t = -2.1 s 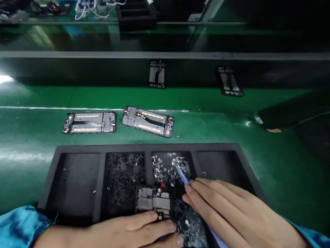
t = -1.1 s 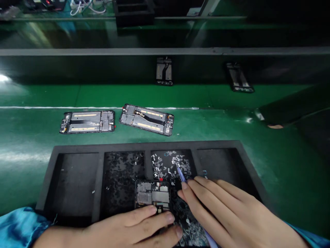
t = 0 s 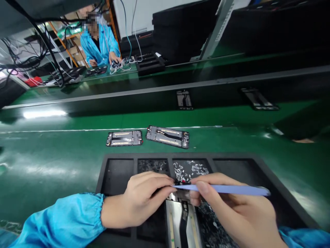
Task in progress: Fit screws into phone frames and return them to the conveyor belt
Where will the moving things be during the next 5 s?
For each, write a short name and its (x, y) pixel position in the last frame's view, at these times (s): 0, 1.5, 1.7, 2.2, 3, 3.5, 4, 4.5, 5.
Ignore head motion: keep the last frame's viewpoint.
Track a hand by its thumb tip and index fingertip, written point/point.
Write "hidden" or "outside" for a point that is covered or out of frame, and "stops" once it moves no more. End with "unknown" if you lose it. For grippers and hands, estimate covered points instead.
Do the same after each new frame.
blue tweezers: (223, 189) (242, 201) (240, 207) (230, 216) (206, 179) (206, 178) (216, 168) (183, 162) (183, 164)
phone frame with black flex cable: (184, 220) (192, 219) (192, 217) (191, 216) (184, 216) (184, 217) (183, 210) stops
left hand: (174, 192)/(178, 187) (176, 182)/(174, 183) (176, 186)/(177, 184) (174, 190)/(180, 192) (164, 184)/(173, 187) (166, 184)/(171, 188) (172, 214)/(179, 213) (185, 241)/(197, 232) (183, 237)/(199, 231)
right hand: (198, 181)/(196, 193) (209, 193)/(203, 188) (210, 196)/(204, 194) (207, 207)/(202, 204) (187, 181)/(180, 179) (186, 178)/(181, 179) (196, 169)/(188, 163) (170, 164)/(169, 164) (171, 168)/(169, 167)

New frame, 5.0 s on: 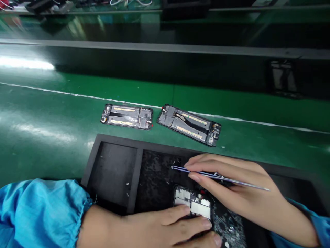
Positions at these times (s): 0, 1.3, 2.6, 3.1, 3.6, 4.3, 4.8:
blue tweezers: (219, 178) (284, 173) hidden outside outside outside (232, 219)
phone frame with black flex cable: (191, 222) (205, 242) outside (195, 241) (190, 137) (186, 49) (192, 69)
phone frame with black flex cable: (284, 78) (284, 78) hidden outside (204, 246) outside (190, 230)
left hand: outside (177, 194)/(180, 187) outside/(176, 224) outside/(163, 200) unknown
right hand: (192, 175)/(191, 175) (236, 177)/(225, 176) unknown

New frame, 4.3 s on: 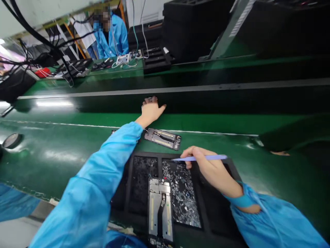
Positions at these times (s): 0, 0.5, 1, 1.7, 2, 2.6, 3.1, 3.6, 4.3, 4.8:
blue tweezers: (201, 158) (177, 184) (176, 186) (183, 173) (179, 176) (178, 178) (174, 164) (176, 170) (181, 162) (178, 176)
phone frame with black flex cable: (151, 103) (195, 101) stops
phone frame with black flex cable: (160, 210) (159, 193) (160, 193) (160, 193) (160, 194) (160, 194) (160, 193) (161, 194) (158, 193) (161, 196)
left hand: (164, 109)/(158, 105) (173, 218)/(184, 210) (171, 217)/(173, 204) (172, 220)/(177, 207) (173, 223)/(180, 210) (174, 223)/(180, 210) (173, 222)/(180, 209) (173, 224)/(180, 210) (171, 216)/(178, 208) (152, 175)/(157, 177)
right hand: (192, 146)/(184, 160) (170, 176)/(167, 173) (171, 178)/(166, 173) (171, 171)/(166, 168) (167, 178)/(161, 177) (164, 178)/(159, 175) (163, 164)/(161, 164) (162, 170)/(159, 170) (166, 162)/(168, 153) (166, 171)/(168, 173)

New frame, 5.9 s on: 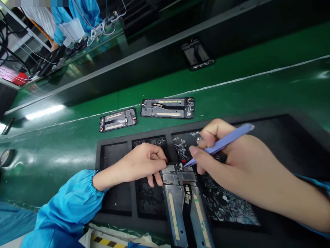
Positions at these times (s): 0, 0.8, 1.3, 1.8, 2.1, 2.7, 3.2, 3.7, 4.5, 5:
blue tweezers: (219, 145) (212, 144) (214, 138) (241, 108) (249, 103) (262, 89) (298, 76) (264, 81) (241, 176) (227, 180)
phone frame with black flex cable: (186, 205) (195, 214) (197, 218) outside (205, 240) (146, 57) (159, 58) stops
phone frame with black flex cable: (167, 108) (167, 108) (167, 108) (167, 108) (167, 108) (167, 108) (170, 109) (169, 109) (184, 191) (185, 191)
left hand: (164, 169)/(165, 167) (185, 175)/(181, 164) (191, 173)/(180, 169) (176, 177)/(181, 165) (202, 243)/(160, 224) (153, 62)/(130, 40) (168, 110)/(171, 86) (150, 113)/(172, 98) (199, 245)/(216, 240) unknown
right hand: (191, 147)/(209, 148) (194, 148)/(209, 149) (197, 141)/(211, 139) (217, 108)/(229, 104) (231, 94)/(234, 92) (249, 75)/(233, 84) (281, 58)/(266, 77) (239, 76)/(232, 93) (215, 168)/(203, 164) (216, 172)/(192, 167)

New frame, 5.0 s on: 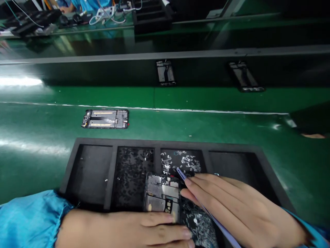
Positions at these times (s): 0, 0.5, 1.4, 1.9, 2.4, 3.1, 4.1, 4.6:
blue tweezers: (207, 210) (205, 212) (183, 169) (187, 169) (205, 167) (184, 138) (187, 141) (193, 143)
phone frame with black flex cable: (162, 208) (162, 207) (164, 208) (166, 209) (164, 208) (164, 213) (170, 224) (170, 224)
right hand: (197, 198)/(178, 190) (203, 206)/(179, 192) (154, 158)/(167, 181) (155, 158)/(169, 179) (157, 157)/(162, 163) (164, 136)/(164, 154) (168, 142)/(168, 160) (172, 147)/(172, 162)

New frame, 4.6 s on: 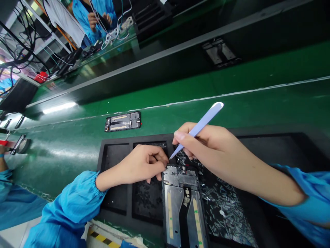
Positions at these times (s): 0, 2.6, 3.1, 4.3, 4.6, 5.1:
blue tweezers: (197, 129) (186, 130) (181, 144) (182, 161) (183, 159) (183, 155)
phone frame with black flex cable: (185, 207) (171, 191) (183, 203) (185, 209) stops
left hand: (164, 168)/(166, 168) (161, 215)/(183, 239) (165, 164)/(165, 163) (174, 171)/(167, 165) (170, 168)/(167, 164) (166, 170)/(166, 166)
right hand: (175, 134)/(181, 150) (162, 135)/(174, 151) (165, 149)/(179, 161) (168, 161)/(177, 172) (169, 160)/(172, 174) (167, 158)/(179, 171)

